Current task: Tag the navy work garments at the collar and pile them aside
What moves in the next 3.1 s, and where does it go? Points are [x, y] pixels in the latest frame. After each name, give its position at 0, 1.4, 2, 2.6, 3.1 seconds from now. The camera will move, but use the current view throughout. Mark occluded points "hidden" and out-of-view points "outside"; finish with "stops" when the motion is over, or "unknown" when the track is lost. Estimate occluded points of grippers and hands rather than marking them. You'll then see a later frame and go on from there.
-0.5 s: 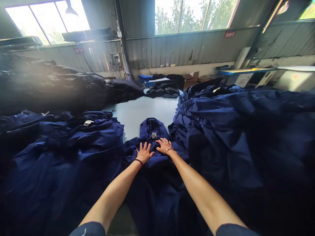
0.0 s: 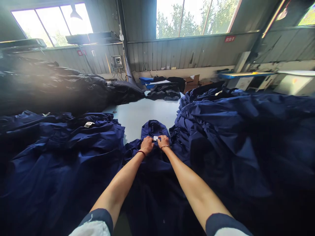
small white tag: [156, 138] [155, 145] stops

